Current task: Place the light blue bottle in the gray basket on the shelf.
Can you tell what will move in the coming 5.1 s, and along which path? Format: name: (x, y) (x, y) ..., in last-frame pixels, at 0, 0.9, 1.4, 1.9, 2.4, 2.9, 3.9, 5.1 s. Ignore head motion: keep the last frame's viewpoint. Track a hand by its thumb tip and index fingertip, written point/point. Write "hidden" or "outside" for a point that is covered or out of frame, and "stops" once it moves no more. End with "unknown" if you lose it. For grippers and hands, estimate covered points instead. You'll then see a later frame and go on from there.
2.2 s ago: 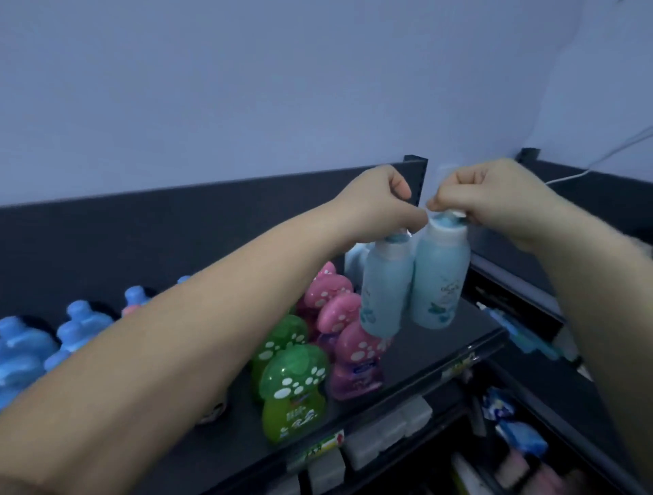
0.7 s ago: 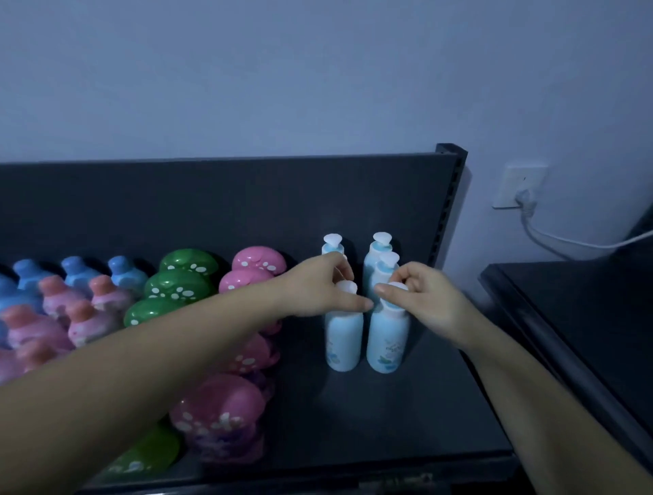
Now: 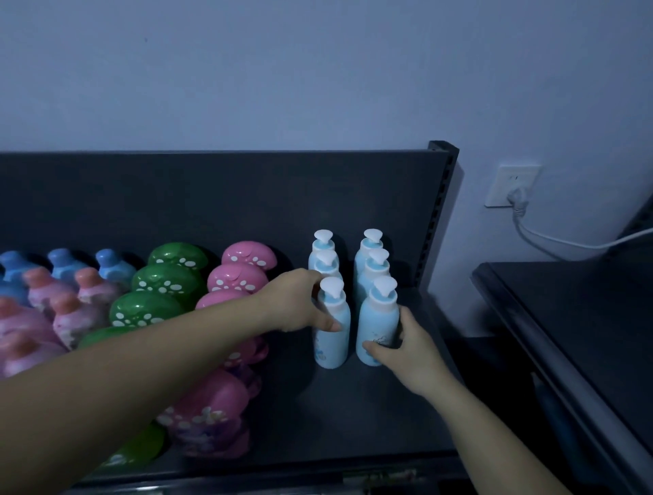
light blue pump bottle: (377, 327) (377, 326) (380, 328) (377, 325) (371, 315) stops
left hand: (342, 327)/(328, 306) (339, 323)/(319, 302) (338, 324)/(322, 302) (335, 321)/(316, 300) (330, 326)/(325, 284) (251, 292)/(257, 235) outside outside
right hand: (364, 347)/(377, 310) (373, 350)/(376, 318) (373, 351)/(381, 321) (367, 347)/(378, 317) (395, 358)/(414, 303) (370, 277)/(391, 237) outside outside

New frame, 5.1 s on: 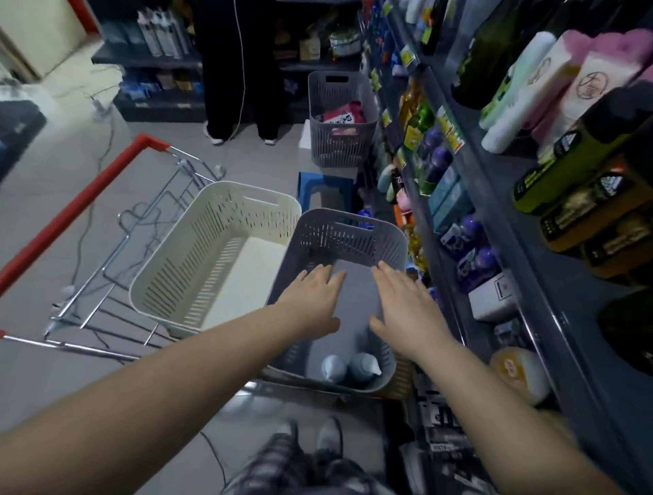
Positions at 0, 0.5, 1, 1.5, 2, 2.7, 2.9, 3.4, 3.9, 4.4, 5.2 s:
light blue pump bottle: (334, 369) (341, 361) (343, 352) (333, 303) (342, 242) (520, 352) outside hidden hidden hidden hidden
light blue pump bottle: (364, 368) (358, 359) (354, 359) (353, 326) (381, 257) (589, 437) outside hidden hidden hidden hidden
left hand: (340, 319)/(342, 264) (338, 363)/(332, 354) (338, 362)/(339, 352) (346, 311)/(346, 299) (381, 248)/(379, 240) (607, 349)/(584, 330) outside unknown
right hand: (370, 311)/(375, 259) (370, 364)/(368, 353) (360, 366)/(361, 356) (359, 331)/(362, 321) (404, 261)/(408, 247) (635, 404)/outside outside unknown

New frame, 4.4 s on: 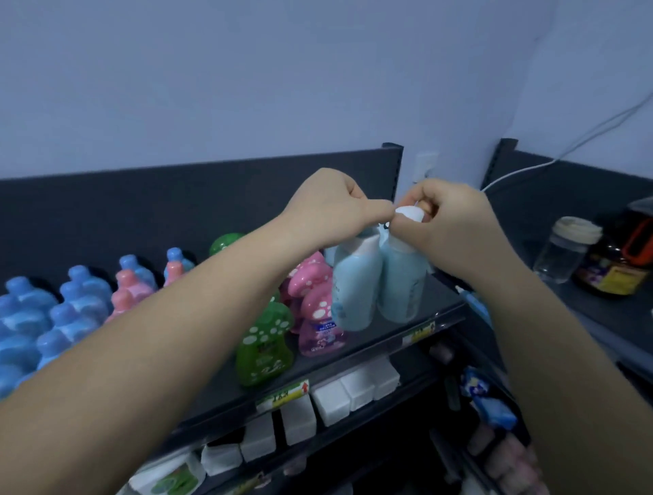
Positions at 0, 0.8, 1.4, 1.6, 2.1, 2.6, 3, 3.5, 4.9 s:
light blue pump bottle: (356, 281) (392, 268) (403, 283) (403, 285) (394, 280) (387, 278) (386, 276) (384, 276) (381, 281)
light blue pump bottle: (403, 274) (427, 262) (427, 274) (423, 274) (416, 273) (408, 274) stops
left hand: (385, 214)/(363, 218) (420, 224)/(399, 227) (416, 247)/(394, 255) (409, 249)/(394, 253) (419, 294)/(384, 275) (400, 295)/(383, 273) (398, 292)/(382, 270) (395, 293)/(377, 270) (382, 313)/(366, 286)
right hand: (395, 218)/(402, 216) (419, 224)/(427, 222) (414, 254)/(424, 249) (416, 251)/(421, 247) (414, 298)/(413, 267) (405, 296)/(405, 274) (403, 294)/(403, 273) (402, 292)/(403, 270) (415, 303)/(408, 279)

